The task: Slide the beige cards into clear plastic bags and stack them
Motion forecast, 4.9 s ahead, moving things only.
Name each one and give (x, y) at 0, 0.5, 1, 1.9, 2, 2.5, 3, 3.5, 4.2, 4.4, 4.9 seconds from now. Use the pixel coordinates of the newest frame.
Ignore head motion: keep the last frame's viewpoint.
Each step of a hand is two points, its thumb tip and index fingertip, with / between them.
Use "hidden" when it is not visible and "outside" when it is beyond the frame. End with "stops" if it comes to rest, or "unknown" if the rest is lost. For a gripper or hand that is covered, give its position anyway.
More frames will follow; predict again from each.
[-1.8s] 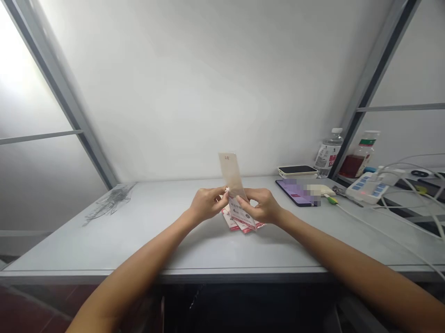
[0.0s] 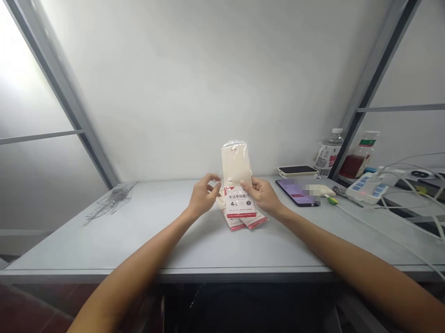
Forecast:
beige card with red-and-white label: (238, 180) (234, 184) (231, 185) (230, 186) (229, 186) (226, 189) (224, 188) (198, 191) (191, 195) stops
beige card with red-and-white label: (254, 220) (254, 220) (254, 220) (254, 220) (254, 220) (254, 220) (254, 220) (254, 220) (254, 220) (235, 206) (229, 207)
clear plastic bag: (238, 179) (234, 182) (234, 183) (234, 184) (234, 184) (231, 189) (238, 186) (246, 187) (256, 189) stops
clear plastic bag: (254, 220) (254, 220) (254, 220) (254, 220) (254, 220) (254, 220) (254, 220) (254, 220) (254, 220) (235, 206) (229, 207)
left hand: (221, 185)/(219, 180) (225, 185)/(224, 190) (223, 182)/(221, 189) (221, 182)/(218, 190) (221, 182)/(218, 190) (219, 183)/(216, 189) (217, 180)/(214, 187) (191, 188)/(189, 190) (228, 206)/(215, 211) (234, 211)/(218, 215) (225, 208)/(212, 212)

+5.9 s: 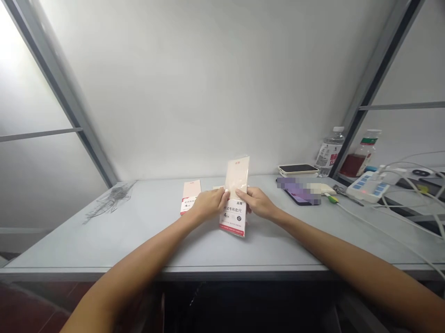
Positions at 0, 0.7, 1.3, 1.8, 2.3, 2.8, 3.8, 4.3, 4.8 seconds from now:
beige card with red-and-white label: (235, 197) (237, 201) (239, 202) (239, 202) (238, 204) (236, 204) (236, 187) (216, 179) (190, 200)
clear plastic bag: (235, 196) (237, 201) (239, 202) (239, 202) (238, 204) (236, 204) (237, 186) (248, 179) (264, 196)
left hand: (228, 193)/(223, 202) (225, 198)/(223, 203) (226, 200)/(223, 208) (227, 202)/(222, 209) (224, 204)/(222, 209) (225, 203)/(224, 208) (222, 184)/(224, 187) (206, 173)/(204, 180) (182, 197)/(180, 197)
right hand: (235, 191)/(240, 204) (237, 194)/(240, 206) (239, 196)/(242, 208) (238, 197)/(241, 208) (239, 199)/(242, 210) (238, 199)/(245, 211) (239, 188)/(236, 191) (249, 177)/(254, 184) (262, 187)/(267, 183)

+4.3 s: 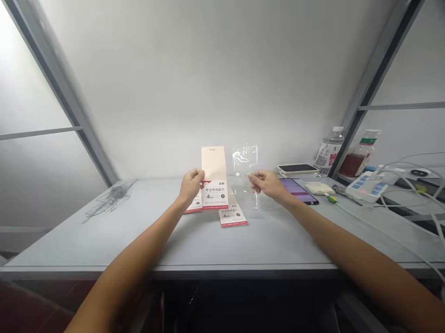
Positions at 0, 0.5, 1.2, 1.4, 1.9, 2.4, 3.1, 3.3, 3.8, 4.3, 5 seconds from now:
beige card with red-and-white label: (214, 178) (189, 199) (186, 198) stops
beige card with red-and-white label: (232, 212) (232, 212) (227, 205) (230, 196) (231, 189) (233, 188) (232, 189) (231, 190) (231, 190) (231, 180) (226, 185)
clear plastic bag: (245, 178) (262, 195) hidden hidden hidden hidden hidden hidden hidden hidden hidden
clear plastic bag: (232, 212) (232, 212) (227, 205) (230, 196) (231, 189) (233, 188) (232, 189) (231, 190) (231, 190) (231, 180) (230, 185)
left hand: (205, 172)/(203, 179) (181, 196)/(179, 196) (219, 210)/(213, 214) (220, 200)/(215, 207) (227, 192)/(221, 194) (224, 200)/(225, 191) (219, 193)/(224, 191) (220, 194)/(222, 195) (222, 189)/(221, 199) (216, 182)/(213, 176) (218, 179)/(219, 187)
right hand: (248, 176)/(253, 183) (261, 186)/(266, 182) (239, 188)/(238, 190) (240, 187)/(240, 182) (234, 194)/(232, 199) (234, 195)/(235, 200) (235, 198)/(231, 200) (235, 200)/(236, 205) (235, 199)/(237, 205) (233, 192)/(230, 186) (239, 181)/(241, 195)

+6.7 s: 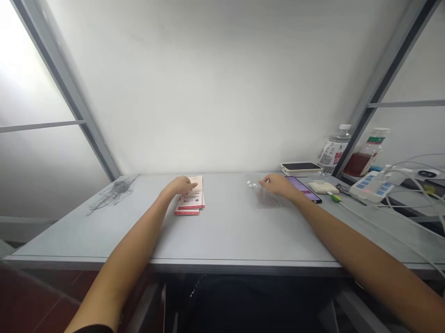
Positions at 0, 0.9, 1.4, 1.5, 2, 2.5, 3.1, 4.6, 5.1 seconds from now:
beige card with red-and-white label: (193, 192) (191, 194) (193, 189) (193, 187) (229, 185) (225, 176) (223, 174) (223, 175) (223, 171)
clear plastic bag: (263, 192) (263, 192) (260, 191) (261, 190) (251, 180) (249, 177) (251, 173) (246, 177) (243, 175)
left hand: (197, 186)/(189, 192) (195, 197)/(183, 195) unknown
right hand: (260, 182)/(264, 186) (257, 191)/(271, 194) (258, 186)/(268, 189) (259, 182)/(264, 185) (252, 178)/(258, 182) (250, 177)/(253, 181) (256, 174)/(249, 157) (252, 173)/(239, 166) (245, 175)/(230, 182)

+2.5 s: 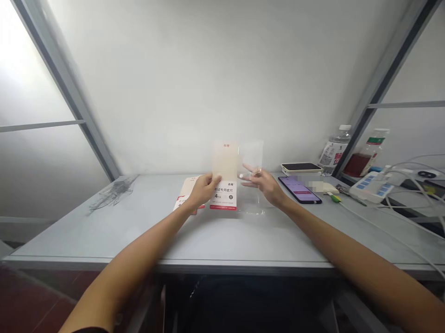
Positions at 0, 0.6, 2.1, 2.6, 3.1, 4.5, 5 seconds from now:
beige card with red-and-white label: (225, 176) (224, 174) (224, 175) (224, 171) (226, 179) (240, 185) (236, 185)
clear plastic bag: (250, 178) (252, 173) (247, 177) (244, 175) (242, 178) (240, 184) (236, 184)
left hand: (221, 177)/(221, 184) (220, 175)/(221, 181) (218, 173)/(212, 183) (217, 172)/(213, 177) (220, 172)/(223, 172) (230, 185)/(222, 187) (232, 185)/(224, 192)
right hand: (251, 177)/(254, 181) (257, 174)/(250, 157) (253, 173)/(239, 167) (246, 175)/(231, 183) (237, 187)/(234, 198) (238, 187)/(232, 187) (238, 188)/(234, 191)

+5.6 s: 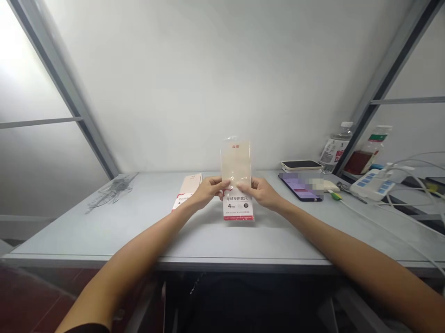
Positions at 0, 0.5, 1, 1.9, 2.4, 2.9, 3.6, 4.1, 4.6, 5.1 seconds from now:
beige card with red-and-white label: (186, 191) (186, 191) (186, 191) (187, 194) (187, 191) (191, 181) (221, 182) (220, 179) stops
beige card with red-and-white label: (236, 181) (236, 182) (230, 185) (231, 211) stops
clear plastic bag: hidden hidden hidden (266, 192) (267, 191) (259, 186) (243, 177) stops
clear plastic bag: (236, 179) (236, 182) (230, 185) (231, 211) stops
left hand: (230, 181)/(231, 190) (232, 181)/(230, 189) (225, 177)/(218, 183) (198, 196)/(187, 193) (194, 196)/(183, 191) (194, 178)/(189, 177) (220, 178)/(220, 177) (219, 174)/(219, 176) (220, 173)/(219, 173) (217, 170)/(217, 170)
right hand: (239, 185)/(234, 188) (237, 190)/(233, 192) (238, 186)/(238, 185) (262, 192)/(276, 190) (267, 190)/(278, 190) unknown

